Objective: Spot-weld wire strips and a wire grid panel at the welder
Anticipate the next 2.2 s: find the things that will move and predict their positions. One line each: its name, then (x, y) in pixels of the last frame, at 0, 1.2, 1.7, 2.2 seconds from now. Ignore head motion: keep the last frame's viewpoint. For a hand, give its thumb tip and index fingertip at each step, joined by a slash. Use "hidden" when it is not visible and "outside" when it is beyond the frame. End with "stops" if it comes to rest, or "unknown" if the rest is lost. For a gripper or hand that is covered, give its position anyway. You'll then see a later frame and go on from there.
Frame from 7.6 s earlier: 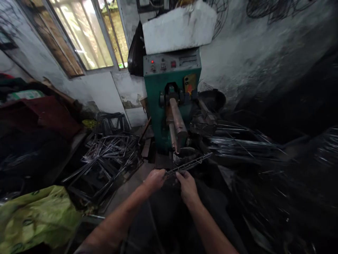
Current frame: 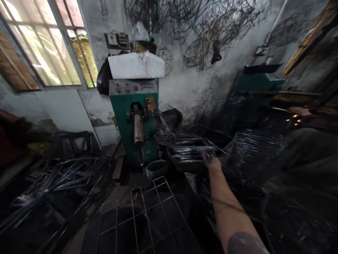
wire grid panel: (144, 222) (155, 247) (158, 241) (158, 246)

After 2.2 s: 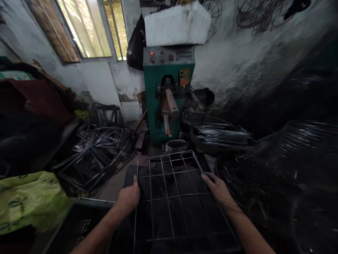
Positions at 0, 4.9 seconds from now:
right hand: (203, 176)/(201, 175) (271, 171)/(266, 172)

